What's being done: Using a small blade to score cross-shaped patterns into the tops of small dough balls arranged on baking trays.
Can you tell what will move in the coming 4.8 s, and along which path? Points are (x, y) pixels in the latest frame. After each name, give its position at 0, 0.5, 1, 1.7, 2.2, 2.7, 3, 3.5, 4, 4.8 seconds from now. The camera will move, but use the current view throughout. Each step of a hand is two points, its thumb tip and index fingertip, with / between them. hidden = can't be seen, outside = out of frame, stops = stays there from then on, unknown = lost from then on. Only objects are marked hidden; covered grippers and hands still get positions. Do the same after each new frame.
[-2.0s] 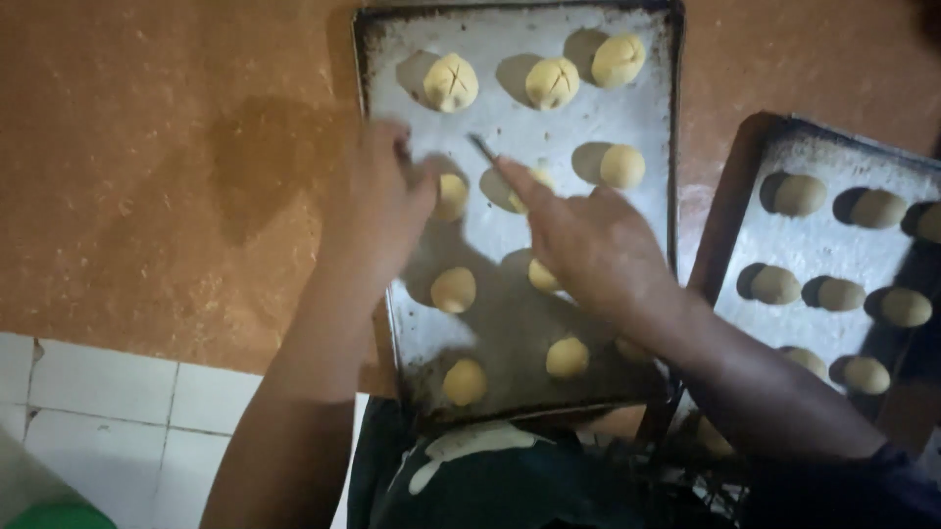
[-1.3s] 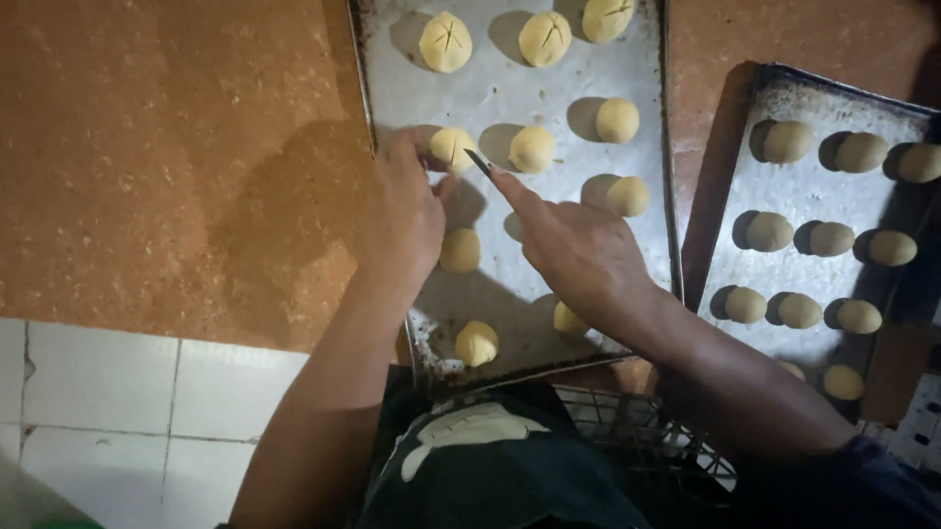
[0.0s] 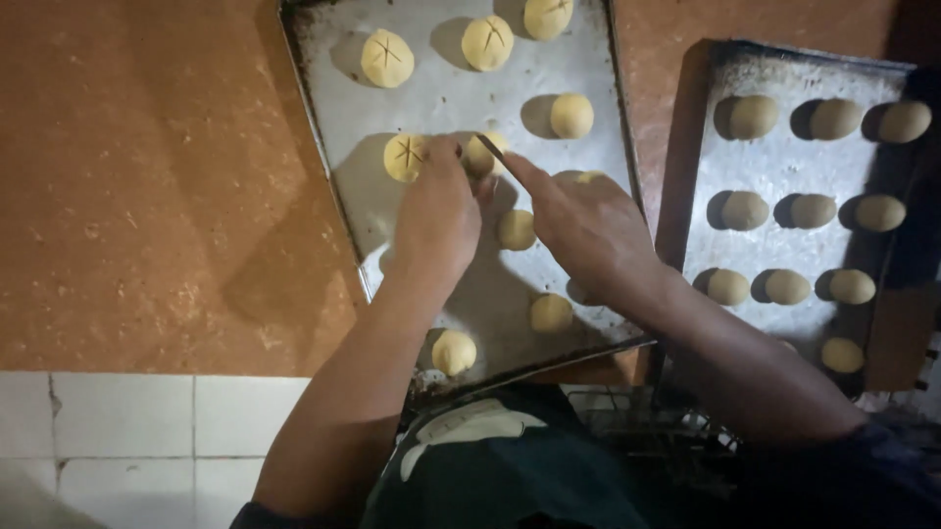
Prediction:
small metal blade: (493, 150) (519, 154) (534, 152) (597, 123) (623, 136) (629, 142) (604, 86) (597, 73) (613, 267) (412, 278)
left hand: (489, 181)/(456, 155) (495, 163)/(475, 141) (490, 161)/(479, 126) (562, 148)/(543, 109) (558, 128)/(568, 97) (551, 119)/(567, 92) (559, 123)/(558, 87) (546, 110)/(559, 88) (441, 205)/(437, 172) (428, 294)/(397, 273)
right hand: (541, 199)/(508, 160) (571, 201)/(537, 166) (580, 209)/(546, 170) (644, 182)/(614, 130) (679, 187)/(641, 149) (681, 185)/(649, 142) (654, 145)/(625, 100) (646, 140)/(618, 93) (628, 328)/(632, 284) (461, 339)/(429, 289)

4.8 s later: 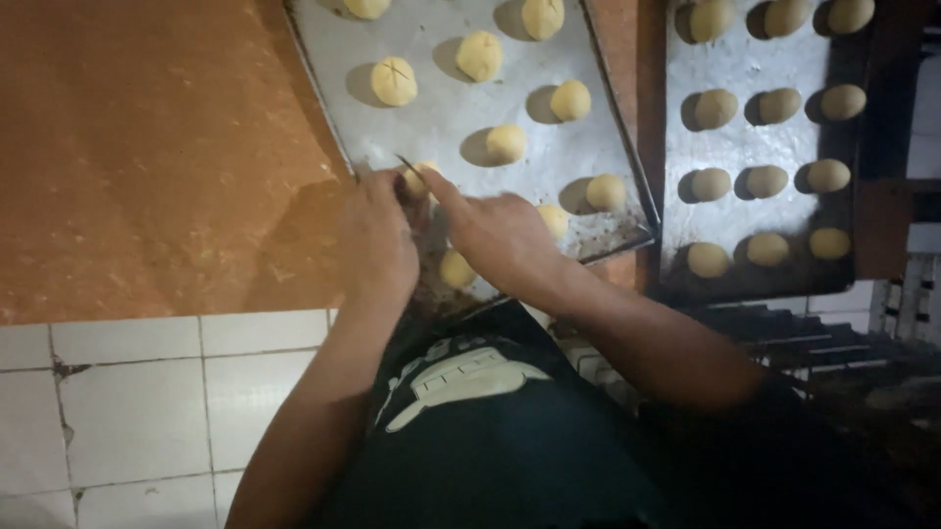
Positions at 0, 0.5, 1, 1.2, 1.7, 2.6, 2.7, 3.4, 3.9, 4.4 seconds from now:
small metal blade: (413, 170) (422, 174) (439, 173) (406, 152) (535, 151) (546, 153) (567, 154) (617, 125) (594, 80) (589, 65)
left hand: (429, 205)/(398, 184) (431, 201)/(397, 179) (426, 190)/(395, 165) (423, 185)/(393, 168) (512, 184)/(488, 154) (511, 151)/(494, 125) (509, 148)/(498, 118) (539, 149)/(523, 114) (556, 125)/(558, 96) (569, 109)/(557, 83)
right hand: (465, 232)/(430, 176) (477, 218)/(437, 180) (496, 209)/(453, 174) (473, 196)/(429, 157) (573, 196)/(554, 159) (586, 203)/(565, 162) (605, 202)/(584, 166) (647, 169)/(626, 135) (626, 135)/(613, 106) (624, 119)/(613, 92)

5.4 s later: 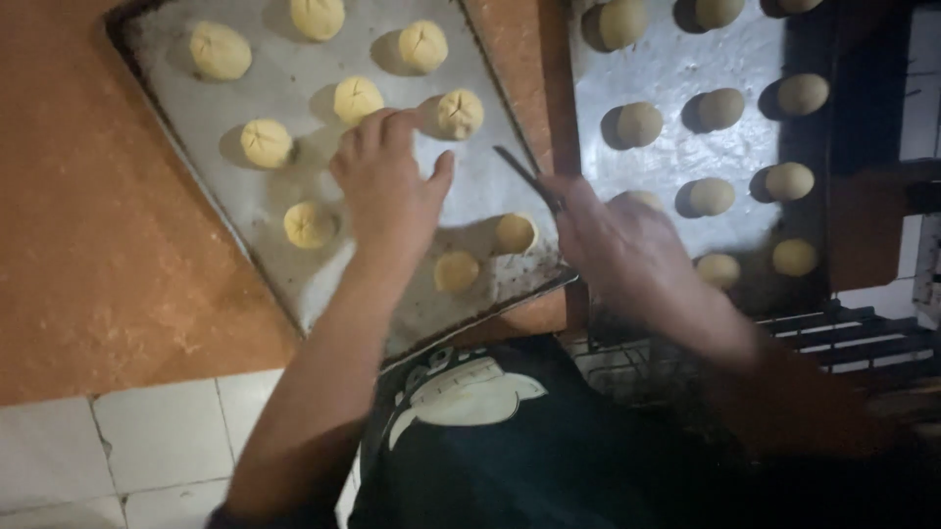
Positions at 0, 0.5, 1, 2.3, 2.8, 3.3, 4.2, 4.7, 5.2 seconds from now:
small metal blade: (523, 175) (350, 341) (352, 361) (359, 360) (463, 310) (497, 319) (452, 267) (535, 259) (560, 286)
left hand: (441, 162)/(414, 134) (367, 368)/(328, 333) (354, 349)/(330, 324) (362, 336)/(332, 321) (459, 307)/(430, 281) (449, 290)/(439, 261) (465, 283)/(437, 262) (497, 277)/(475, 245) (504, 248)/(497, 225)
right hand: (562, 228)/(545, 186) (406, 379)/(371, 354) (385, 405)/(352, 371) (411, 388)/(371, 364) (511, 363)/(474, 342) (540, 350)/(507, 333) (498, 307)/(465, 282) (572, 311)/(548, 285) (580, 326)/(570, 289)

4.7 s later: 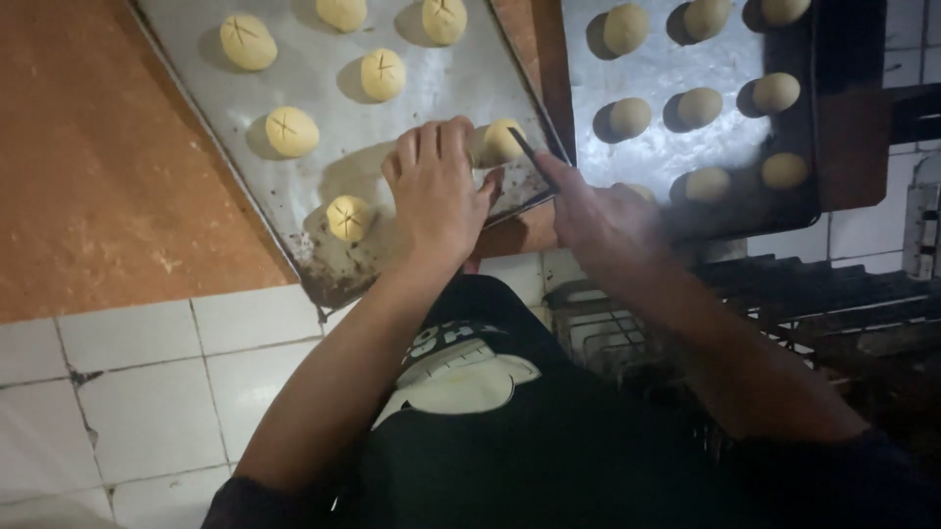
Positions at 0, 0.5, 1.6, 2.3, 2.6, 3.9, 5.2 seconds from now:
small metal blade: (528, 151) (553, 173) (511, 114) (695, 84) outside outside outside
left hand: (490, 180)/(466, 135) (496, 153)/(489, 124) (484, 152)/(484, 124) (596, 75)/(601, 59) outside outside outside
right hand: (566, 207)/(541, 178) (574, 215)/(563, 174) (545, 174)/(523, 128) (700, 127)/(708, 108) outside outside outside

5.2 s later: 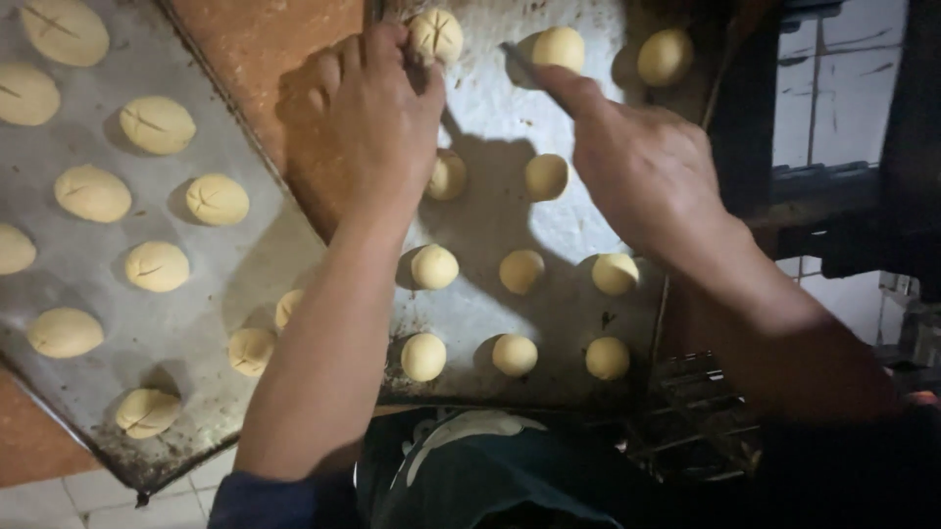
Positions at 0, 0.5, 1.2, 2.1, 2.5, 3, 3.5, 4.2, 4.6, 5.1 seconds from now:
small metal blade: (526, 68) (586, 66) (581, 45) (615, 98) (700, 66) (737, 102) hidden hidden (743, 152) (691, 169)
left hand: (437, 64)/(407, 40) (553, 90)/(530, 51) (553, 64)/(536, 48) (558, 77)/(545, 46) (644, 108)/(641, 48) (648, 70)/(658, 42) (621, 79)/(631, 45) (638, 81)/(638, 42) (652, 99)/(653, 53) (618, 199)/(617, 158)
right hand: (606, 135)/(546, 67) (624, 133)/(606, 65) (628, 118)/(607, 50) (672, 154)/(638, 93) (719, 141)/(723, 76) (742, 185)/(738, 113) (710, 87)/(697, 46) (714, 109)/(709, 51) (757, 206)/(763, 156) (723, 263)/(725, 213)

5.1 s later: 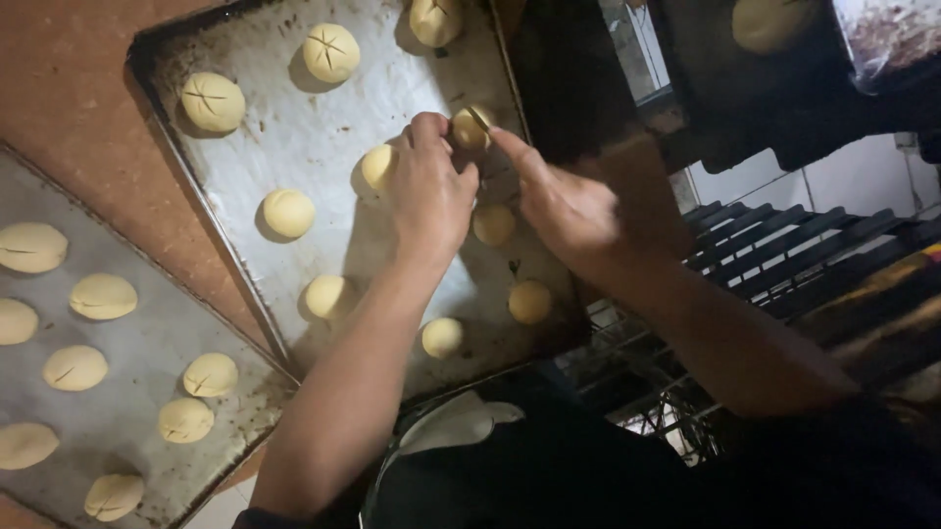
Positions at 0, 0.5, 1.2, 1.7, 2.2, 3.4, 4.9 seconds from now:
small metal blade: (481, 121) (512, 142) (511, 150) (469, 104) (490, 149) (370, 163) (269, 244)
left hand: (467, 168)/(441, 130) (459, 146)/(453, 109) (453, 133)/(454, 111) (457, 152)/(442, 114) (445, 170)/(420, 138) (365, 192)/(350, 169) (267, 248)/(246, 231)
right hand: (558, 200)/(528, 152) (562, 193)/(534, 159) (564, 201)/(530, 159) (534, 154)/(495, 108) (539, 195)/(508, 158) (446, 215)/(397, 170) (354, 299)/(293, 249)

